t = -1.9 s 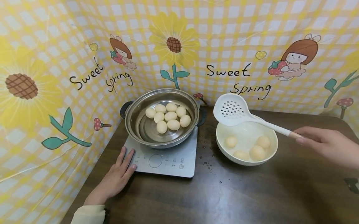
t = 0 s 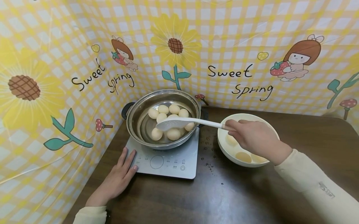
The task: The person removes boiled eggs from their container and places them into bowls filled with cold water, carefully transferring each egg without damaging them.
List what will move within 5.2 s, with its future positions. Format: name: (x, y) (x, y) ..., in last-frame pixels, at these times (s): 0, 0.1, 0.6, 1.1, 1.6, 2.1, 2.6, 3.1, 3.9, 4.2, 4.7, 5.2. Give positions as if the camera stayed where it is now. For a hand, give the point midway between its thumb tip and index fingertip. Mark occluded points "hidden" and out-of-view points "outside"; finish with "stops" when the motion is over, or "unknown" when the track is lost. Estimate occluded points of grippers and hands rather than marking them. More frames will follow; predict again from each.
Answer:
white slotted spoon: (185, 121) (185, 123) (185, 128) (187, 129) (187, 128) (185, 127) (187, 127) (197, 127) (225, 124) (236, 125) (250, 129) (260, 132)
boiled egg: (174, 134) (174, 135) (172, 139) (168, 138) (166, 138) (163, 133) (164, 131) (176, 129) (204, 121) (215, 120) (230, 124) (239, 127)
right hand: (221, 130) (221, 131) (221, 133) (222, 132) (218, 129) (218, 130) (221, 131) (234, 133) (264, 136) (274, 137) (286, 142) (296, 147)

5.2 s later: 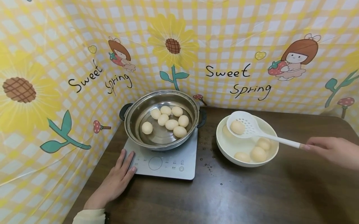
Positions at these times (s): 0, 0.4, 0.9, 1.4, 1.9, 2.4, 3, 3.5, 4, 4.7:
white slotted spoon: (259, 132) (262, 132) (267, 125) (263, 120) (241, 117) (205, 112) (192, 116) (187, 124) (185, 128) (181, 130)
boiled egg: (237, 127) (241, 134) (243, 148) stops
boiled egg: (179, 131) (179, 131) (179, 131) (179, 131) (179, 131) (179, 131) (179, 131) (174, 139) (167, 139) (158, 139)
right hand: (294, 147) (300, 147) (305, 143) (303, 140) (279, 136) (242, 126) (227, 126) (224, 130) (220, 132) (214, 134)

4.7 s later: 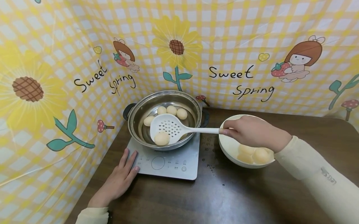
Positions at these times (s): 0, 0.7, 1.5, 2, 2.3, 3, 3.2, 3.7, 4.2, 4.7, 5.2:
white slotted spoon: (184, 130) (185, 130) (203, 128) (218, 130) (226, 131) (242, 137) (245, 139) (250, 140) (256, 136) (263, 118) (258, 120)
boiled egg: (162, 139) (164, 129) (195, 126) (210, 127) (219, 127) (236, 133) (239, 135) (242, 137) (234, 141) (232, 151) (232, 151)
right hand: (217, 134) (219, 135) (240, 137) (255, 140) (265, 142) (282, 150) (284, 152) (288, 157) (291, 155) (300, 145) (296, 144)

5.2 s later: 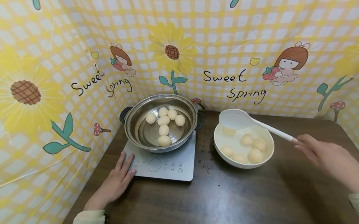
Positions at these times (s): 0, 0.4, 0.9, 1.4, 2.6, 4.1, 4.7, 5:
white slotted spoon: (251, 121) (233, 118) (195, 119) (177, 127) (176, 133) (186, 131) (206, 128) (212, 128)
boiled egg: (164, 141) (164, 141) (164, 141) (164, 141) (158, 141) (168, 134) (188, 130) (196, 128)
right hand: (287, 143) (268, 140) (231, 136) (211, 135) (209, 139) (222, 139) (241, 139) (247, 139)

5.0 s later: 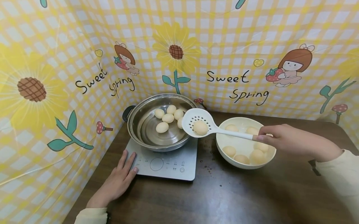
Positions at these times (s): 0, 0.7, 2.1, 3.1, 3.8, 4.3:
white slotted spoon: (215, 128) (228, 129) (251, 135) (251, 123) (224, 116) (200, 111)
boiled egg: (201, 128) (215, 128) (234, 141) (239, 140) stops
right hand: (250, 140) (266, 144) (287, 153) (292, 146) (260, 137) (237, 128)

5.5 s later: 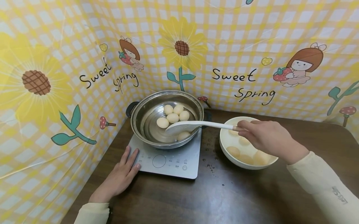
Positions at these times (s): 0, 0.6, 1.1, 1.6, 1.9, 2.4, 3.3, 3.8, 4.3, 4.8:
white slotted spoon: (196, 124) (190, 129) (186, 130) (186, 129) (187, 128) (195, 125) (223, 126) (239, 129) (253, 135) (255, 131)
boiled egg: (183, 136) (173, 138) (164, 138) (164, 137) (166, 134) (173, 127) (200, 125) (217, 126) (232, 132) (232, 141)
right hand: (233, 132) (225, 134) (219, 133) (219, 134) (221, 134) (230, 134) (262, 138) (280, 142) (291, 154) (291, 152)

